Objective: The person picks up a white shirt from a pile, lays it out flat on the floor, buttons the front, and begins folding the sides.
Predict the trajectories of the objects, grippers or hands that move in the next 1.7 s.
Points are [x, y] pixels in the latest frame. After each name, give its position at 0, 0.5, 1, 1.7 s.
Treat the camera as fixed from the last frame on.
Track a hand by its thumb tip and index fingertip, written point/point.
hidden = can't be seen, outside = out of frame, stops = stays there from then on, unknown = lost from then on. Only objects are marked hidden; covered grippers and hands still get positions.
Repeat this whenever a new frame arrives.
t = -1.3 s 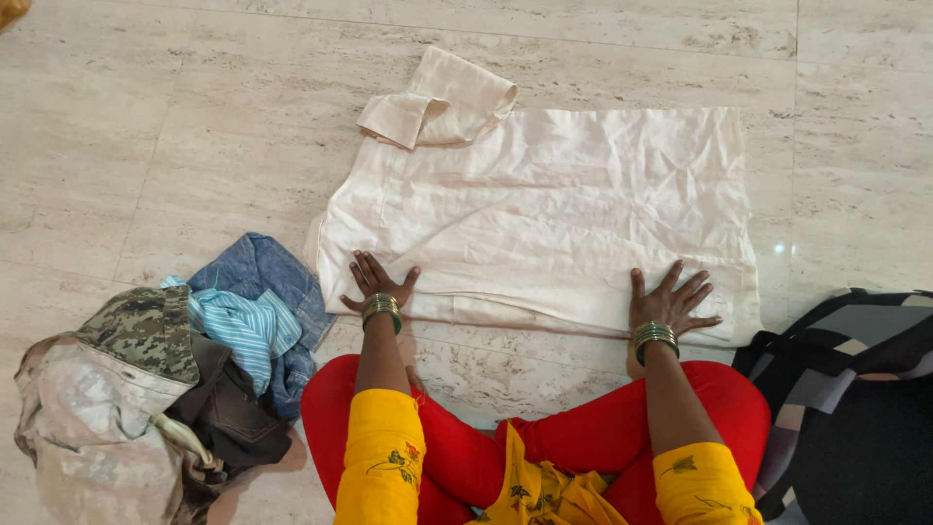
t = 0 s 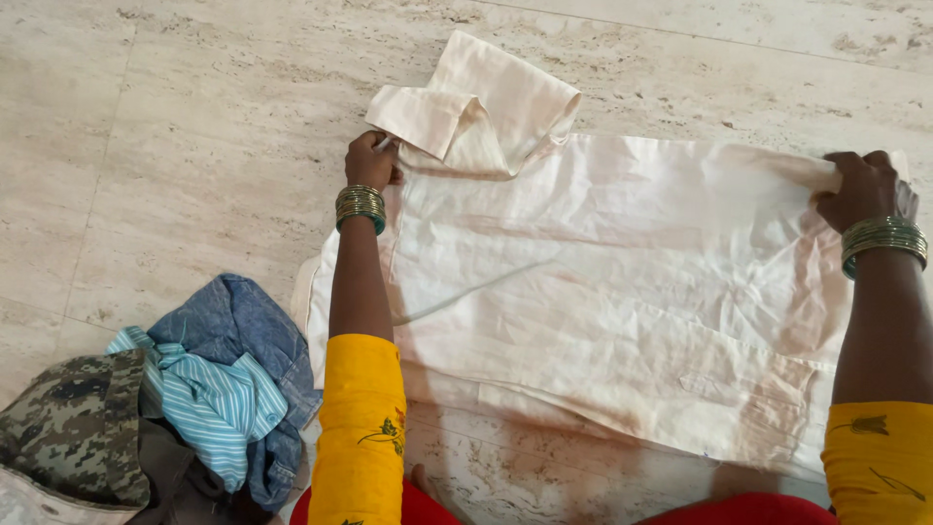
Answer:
white shirt: [598, 284] [590, 331] stops
left hand: [397, 142]/[394, 143] [345, 221]/[347, 214] [372, 260]/[363, 251] [368, 263]/[365, 241]
right hand: [818, 203]/[834, 163] [865, 292]/[866, 291] [793, 389]/[794, 378] [743, 372]/[724, 330]

